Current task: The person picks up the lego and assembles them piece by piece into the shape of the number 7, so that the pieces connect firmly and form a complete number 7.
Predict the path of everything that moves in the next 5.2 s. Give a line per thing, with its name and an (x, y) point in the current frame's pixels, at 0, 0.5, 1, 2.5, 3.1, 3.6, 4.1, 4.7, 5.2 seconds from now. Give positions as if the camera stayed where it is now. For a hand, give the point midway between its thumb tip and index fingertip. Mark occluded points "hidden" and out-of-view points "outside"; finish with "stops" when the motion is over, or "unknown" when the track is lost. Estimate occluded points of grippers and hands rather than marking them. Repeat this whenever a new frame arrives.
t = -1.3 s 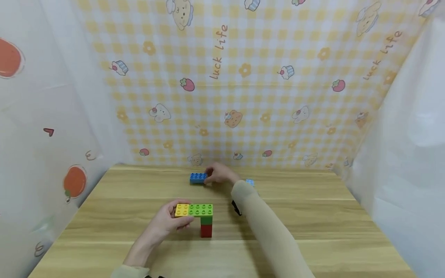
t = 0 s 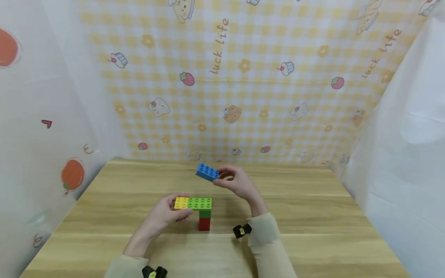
long blue lego brick: (207, 172) (200, 186) (191, 195) (188, 202) stops
left hand: (188, 205) (188, 206) (189, 206) (190, 208) (190, 208) (191, 209) (191, 209) (189, 200) (187, 196)
right hand: (211, 178) (205, 193) (196, 202) (189, 203) stops

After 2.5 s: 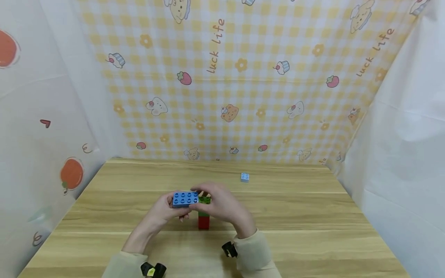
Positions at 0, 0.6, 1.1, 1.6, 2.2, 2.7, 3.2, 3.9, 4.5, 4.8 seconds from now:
left hand: (188, 205) (188, 205) (189, 206) (188, 206) (187, 197) (184, 194) (183, 196) (182, 195) (185, 200) (185, 200)

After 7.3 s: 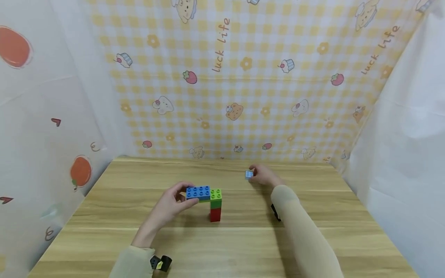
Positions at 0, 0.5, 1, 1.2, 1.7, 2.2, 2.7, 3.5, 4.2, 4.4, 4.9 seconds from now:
small light blue lego brick: (249, 175) (250, 174) (250, 167) (249, 172) (233, 180) (221, 189) (217, 191) stops
right hand: (247, 176) (247, 177) (245, 172) (244, 175) (228, 185) (215, 194) (212, 195) stops

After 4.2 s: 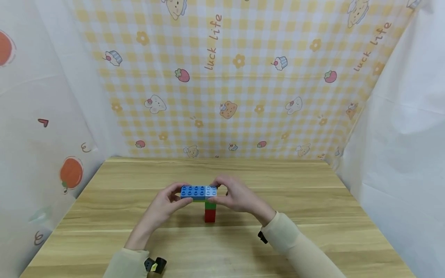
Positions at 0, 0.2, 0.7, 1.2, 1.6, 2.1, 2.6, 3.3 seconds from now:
red, green and yellow lego assembly: (209, 206) (210, 207) (210, 207) (207, 206) (208, 206) (218, 203) (235, 195) (236, 194)
long blue lego brick: (193, 192) (193, 192) (193, 193) (190, 192) (191, 192) (200, 188) (221, 176) (225, 175)
small light blue lego brick: (211, 192) (211, 191) (211, 192) (208, 191) (209, 191) (218, 186) (237, 176) (238, 175)
left hand: (188, 193) (188, 193) (185, 194) (178, 196) (179, 196) (187, 191) (209, 176) (213, 175)
right hand: (206, 198) (206, 198) (205, 198) (209, 197) (208, 201) (219, 198) (238, 189) (237, 189)

